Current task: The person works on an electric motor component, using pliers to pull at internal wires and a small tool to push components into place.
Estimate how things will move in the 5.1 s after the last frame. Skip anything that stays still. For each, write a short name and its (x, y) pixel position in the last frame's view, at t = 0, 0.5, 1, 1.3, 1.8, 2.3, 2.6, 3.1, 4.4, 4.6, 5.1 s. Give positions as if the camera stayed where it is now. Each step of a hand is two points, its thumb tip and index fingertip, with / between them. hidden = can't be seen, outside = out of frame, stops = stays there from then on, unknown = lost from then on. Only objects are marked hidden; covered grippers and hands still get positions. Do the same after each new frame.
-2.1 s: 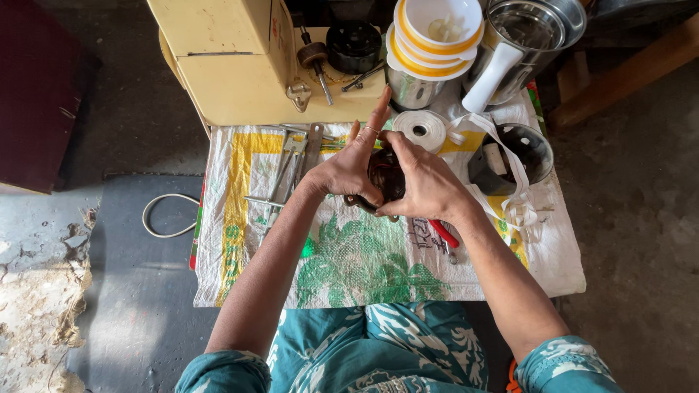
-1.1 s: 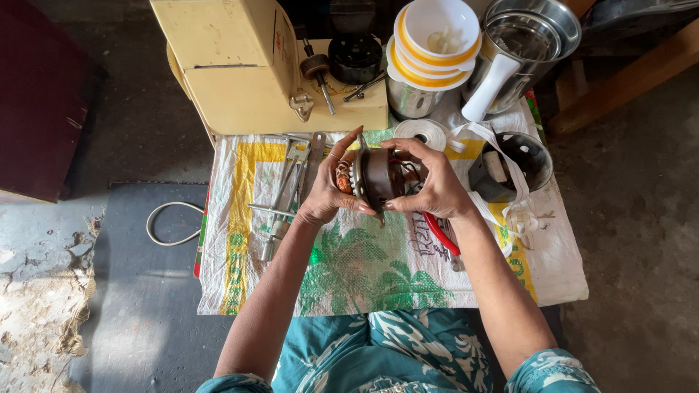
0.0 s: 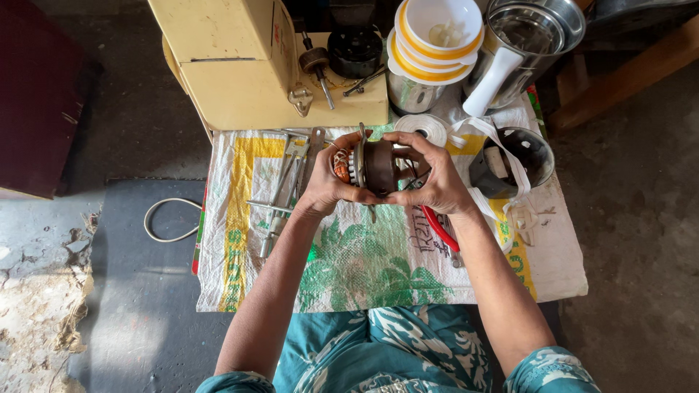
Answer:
brown electric motor with copper windings: (370, 169) (353, 165) (351, 164) (352, 163) (353, 160) (353, 162) (352, 160) (359, 167) (352, 165) stops
red-handled pliers: (435, 223) (421, 204) (400, 203) (394, 201) (408, 194) (409, 198) (392, 206) (425, 230) (404, 206) (398, 201) (400, 185)
left hand: (370, 202)/(368, 136) (369, 193)/(344, 135) (375, 194)/(341, 136) (376, 192)/(340, 134) (375, 193)/(339, 131) (374, 195)/(339, 132) (374, 194)/(338, 133) (339, 159)/(356, 154) (326, 160)/(337, 153) (330, 160)/(346, 154) (321, 161)/(333, 155)
right hand: (391, 203)/(385, 139) (416, 228)/(432, 181) (399, 223)/(412, 190) (398, 221)/(403, 200) (409, 215)/(410, 203) (401, 217)/(406, 202) (398, 221)/(402, 208) (423, 248)/(440, 203) (403, 221)/(410, 201) (394, 206)/(401, 184) (400, 206)/(406, 189)

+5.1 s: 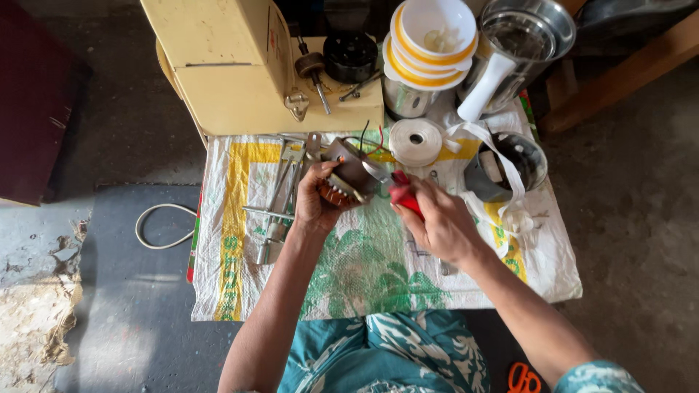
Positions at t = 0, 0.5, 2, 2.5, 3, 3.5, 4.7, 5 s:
brown electric motor with copper windings: (351, 174) (350, 169) (366, 181) (370, 180) (358, 179) (370, 189) stops
red-handled pliers: (402, 192) (420, 193) (422, 189) (421, 200) (426, 206) (442, 240) stops
left hand: (323, 169)/(335, 163) (326, 167)/(337, 160) (370, 213)/(369, 167) (373, 212)/(365, 162) (369, 205)/(332, 148) (368, 221)/(364, 152) (361, 219)/(366, 162) (361, 217)/(366, 163)
right hand: (402, 213)/(408, 196) (402, 210)/(410, 195) (434, 216)/(442, 179) (435, 215)/(441, 183) (423, 225)/(448, 190) (394, 243)/(410, 140) (377, 225)/(379, 158) (378, 224)/(384, 160)

